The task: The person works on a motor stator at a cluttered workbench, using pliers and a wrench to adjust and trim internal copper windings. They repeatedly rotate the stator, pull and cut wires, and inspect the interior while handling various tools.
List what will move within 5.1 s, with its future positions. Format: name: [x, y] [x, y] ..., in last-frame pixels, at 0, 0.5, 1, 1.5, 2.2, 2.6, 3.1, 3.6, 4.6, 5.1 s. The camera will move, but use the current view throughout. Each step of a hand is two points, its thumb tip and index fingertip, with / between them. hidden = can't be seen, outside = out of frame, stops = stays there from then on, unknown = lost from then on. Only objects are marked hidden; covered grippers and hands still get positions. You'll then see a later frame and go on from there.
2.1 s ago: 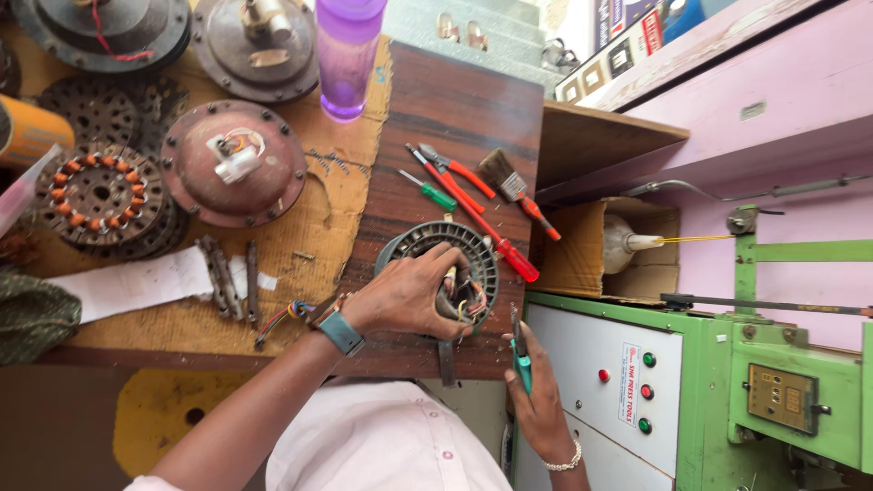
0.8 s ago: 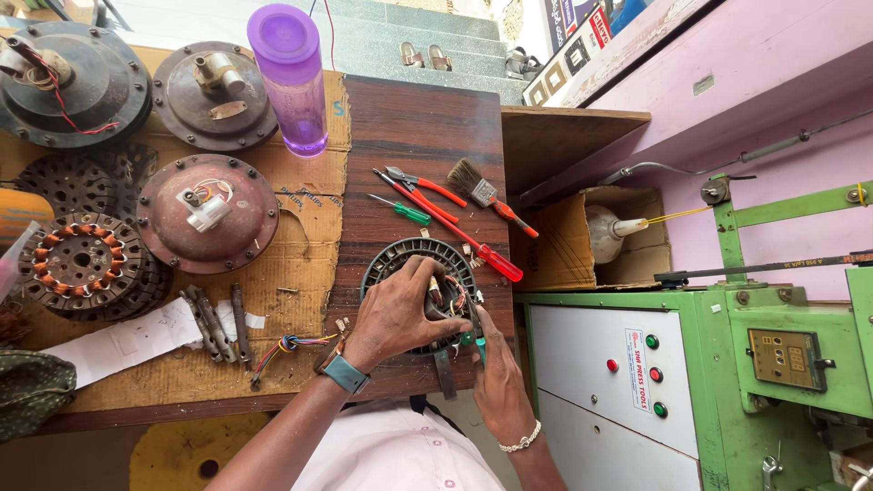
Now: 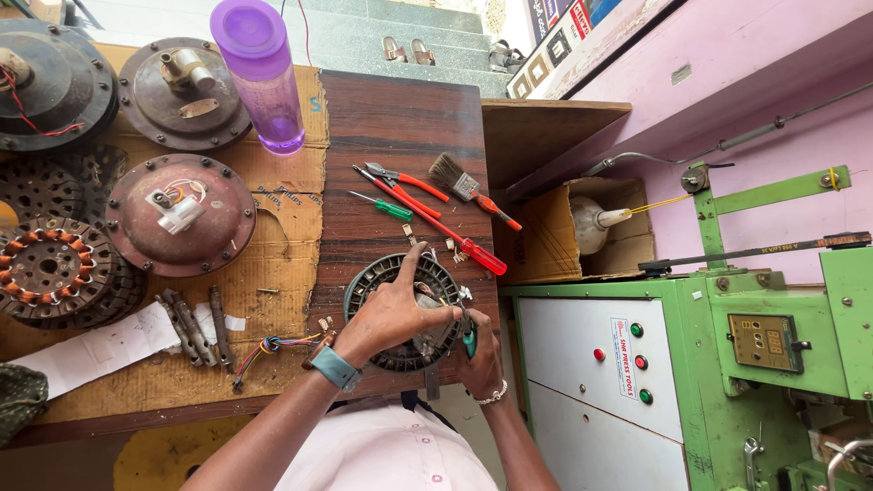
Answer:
motor stator with copper windings: [431, 316] [437, 310] [438, 307] [415, 303] [424, 365] [486, 372] [501, 349] [484, 350] [480, 361] [458, 377]
teal-handled pliers: [468, 331] [476, 339] [489, 341] [514, 357] [507, 335] stops
left hand: [454, 317]/[417, 241] [455, 332]/[430, 247] [453, 330]/[431, 239] [432, 334]/[426, 278] [434, 436]/[396, 287] [497, 445]/[512, 335] [479, 371]/[482, 355] [466, 346]/[471, 353] [443, 381]/[441, 355] [457, 384]/[456, 359]
right hand: [457, 333]/[466, 310] [468, 356]/[469, 325] [491, 373]/[476, 355] [498, 368]/[490, 350] [515, 380]/[481, 327] [515, 419]/[489, 310] [490, 393]/[500, 309] [510, 395]/[483, 304] [453, 388]/[477, 340] [439, 421]/[461, 333]

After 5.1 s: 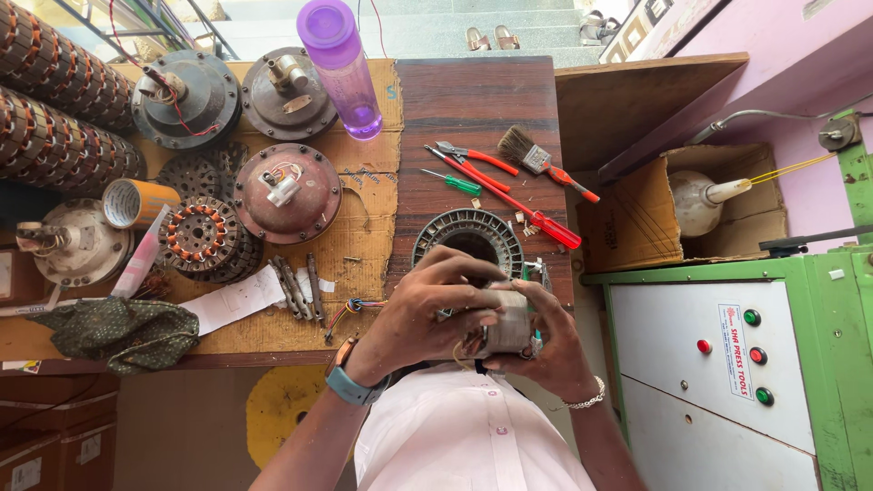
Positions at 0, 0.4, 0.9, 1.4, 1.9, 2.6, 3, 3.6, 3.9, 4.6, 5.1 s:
motor stator with copper windings: [502, 322] [520, 323] [522, 328] [498, 321] [510, 300] [499, 291] [482, 303] [459, 283] [444, 281] [417, 307] [447, 282]
steel scissors: [552, 246] [552, 246] [552, 246] [552, 246] [552, 246] [552, 246] [552, 246] [552, 246] [552, 246] [496, 217] [534, 245]
left hand: [493, 320]/[493, 298] [467, 261]/[475, 279] [476, 324]/[489, 296] [478, 347]/[489, 318] [452, 313]/[458, 259] [474, 342]/[453, 263] [512, 353]/[447, 243] [470, 324]/[462, 244] [462, 322]/[438, 243] [436, 348]/[405, 267] [479, 323]/[415, 226]
right hand: [488, 368]/[511, 286] [544, 371]/[534, 286] [530, 378]/[545, 290] [559, 332]/[512, 257] [495, 362]/[518, 257] [506, 341]/[512, 239] [543, 316]/[496, 253] [530, 332]/[530, 320] [512, 341]/[519, 326] [496, 254]/[511, 228] [578, 236]/[567, 245]

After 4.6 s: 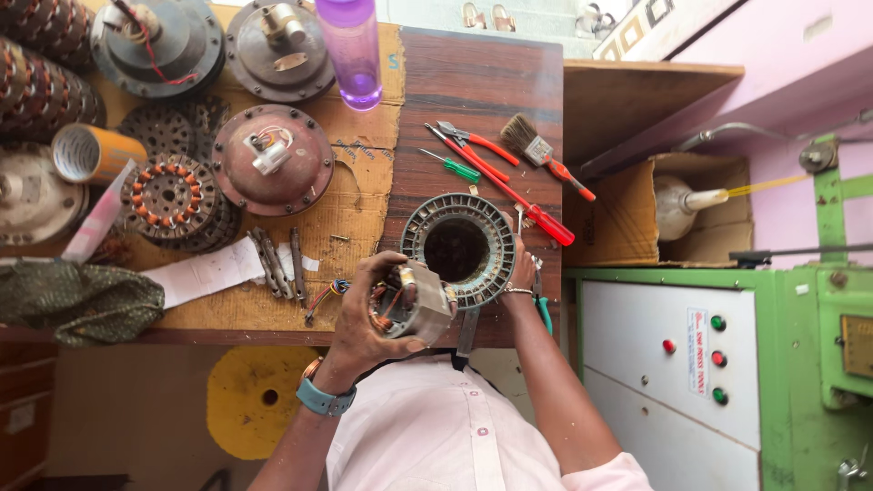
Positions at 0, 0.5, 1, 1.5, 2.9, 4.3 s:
motor stator with copper windings: [412, 303] [446, 279] [469, 264] [477, 270] [481, 277] [482, 261]
steel scissors: [518, 221] [558, 250] [669, 300] [620, 325] [652, 309] [618, 279]
left hand: [430, 348]/[401, 258] [476, 325]/[418, 216] [497, 303]/[452, 212] [496, 315]/[466, 203] [490, 320]/[490, 235] [496, 296]/[485, 223]
right hand: [486, 248]/[504, 223] [569, 239]/[556, 246] [665, 313]/[678, 284] [583, 314]/[561, 268] [529, 318]/[535, 298] [495, 296]/[503, 273]

